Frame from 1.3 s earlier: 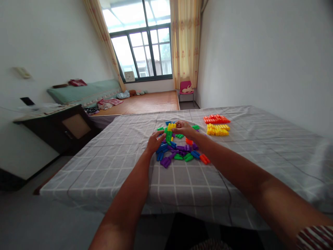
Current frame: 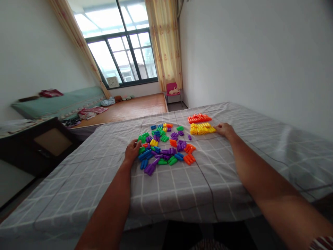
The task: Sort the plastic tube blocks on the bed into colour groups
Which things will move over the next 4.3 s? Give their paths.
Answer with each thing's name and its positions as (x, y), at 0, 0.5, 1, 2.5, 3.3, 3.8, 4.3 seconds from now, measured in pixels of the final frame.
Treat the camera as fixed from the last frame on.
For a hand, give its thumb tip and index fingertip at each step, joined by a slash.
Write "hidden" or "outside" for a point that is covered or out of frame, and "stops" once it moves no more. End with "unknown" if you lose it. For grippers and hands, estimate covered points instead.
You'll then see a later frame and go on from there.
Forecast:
yellow tube block: (154, 142) (155, 144) (151, 141) (210, 128) (206, 130) (206, 130) hidden
purple tube block: hidden hidden (166, 152) (166, 152) (166, 152) (169, 144) (218, 120)
left hand: (142, 141)/(141, 142) (150, 143)/(155, 143) (149, 143)/(148, 141) (136, 141)/(138, 140) (139, 142)/(142, 141) stops
right hand: (214, 127)/(217, 129) (214, 123)/(215, 124) (195, 126)/(195, 126) (214, 126)/(214, 128) (173, 147)/(172, 146) (168, 141)/(168, 142) (218, 119)/(221, 120)

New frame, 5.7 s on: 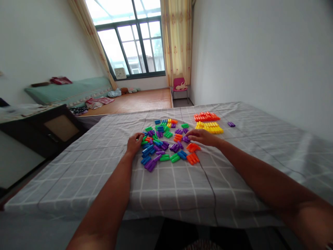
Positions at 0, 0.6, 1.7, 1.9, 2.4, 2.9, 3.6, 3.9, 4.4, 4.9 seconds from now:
purple tube block: (186, 140) (237, 123) stops
purple tube block: (181, 145) (181, 145) (181, 145) (181, 145) (188, 136) (192, 136) (208, 118) (221, 119) (235, 121) (236, 121)
right hand: (189, 140)/(186, 138) (241, 121)/(242, 122) (230, 121)/(234, 118) (204, 123)/(203, 122) (187, 141)/(184, 139) (189, 143)/(187, 139) (206, 117)/(205, 118) unknown

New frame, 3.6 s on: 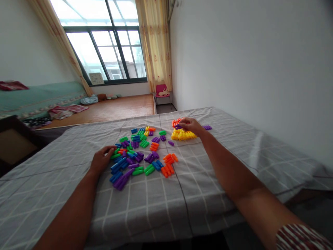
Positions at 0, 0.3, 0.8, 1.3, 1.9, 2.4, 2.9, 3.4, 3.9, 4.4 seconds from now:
purple tube block: (178, 127) (193, 127) (207, 126) (206, 127) (204, 128) (204, 128) hidden hidden hidden hidden
purple tube block: (150, 158) (150, 158) (150, 158) (150, 158) (148, 160) (160, 129) (205, 122) (203, 126) (204, 125) (208, 127)

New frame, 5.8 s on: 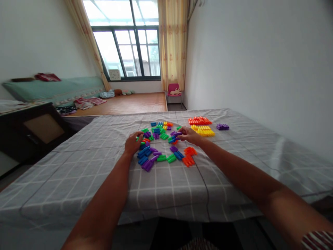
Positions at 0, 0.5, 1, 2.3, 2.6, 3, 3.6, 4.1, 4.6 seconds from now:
purple tube block: (176, 133) (163, 130) (236, 122) (232, 128) (232, 128) (232, 128) (232, 128) hidden hidden
blue tube block: (172, 140) (162, 147) stops
purple tube block: (174, 133) (174, 133) (174, 133) (174, 133) (174, 134) (174, 135) (215, 114) (222, 126) (222, 126)
right hand: (176, 138)/(178, 134) (163, 133)/(165, 130) (234, 123)/(234, 122) (184, 132)/(178, 129) (177, 136)/(170, 135) (175, 139)/(171, 136) (213, 115)/(214, 112) (224, 129)/(227, 131) (220, 129)/(227, 129)

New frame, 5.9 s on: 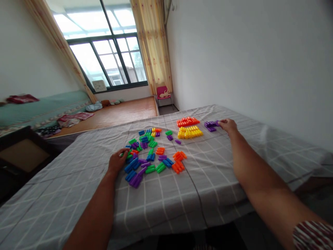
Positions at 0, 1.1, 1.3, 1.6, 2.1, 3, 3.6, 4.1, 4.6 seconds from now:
purple tube block: (170, 138) (167, 138) (166, 139) (182, 125) (220, 127) (219, 129) hidden hidden hidden
purple tube block: (162, 158) (162, 158) (162, 158) (162, 158) (162, 158) (163, 158) (193, 120) (213, 126) (211, 128)
right hand: (219, 123)/(220, 124) (167, 139)/(167, 136) (165, 141)/(164, 134) (181, 131)/(181, 126) (223, 127)/(227, 127) (164, 157)/(167, 155) (190, 121)/(193, 120) (214, 125)/(217, 126) (210, 122)/(212, 123)

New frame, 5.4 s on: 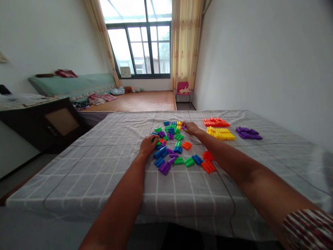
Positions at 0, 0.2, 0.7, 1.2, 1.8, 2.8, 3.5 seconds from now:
purple tube block: (184, 128) (197, 120) (250, 131) (248, 132) hidden hidden hidden
purple tube block: (170, 136) (170, 136) (170, 136) (170, 136) (168, 136) (263, 129) (255, 133)
right hand: (184, 130)/(183, 126) (199, 125)/(197, 121) (252, 132)/(254, 132) (251, 126)/(249, 128) (172, 135)/(165, 136) (262, 127)/(263, 128) (265, 130)/(263, 133)

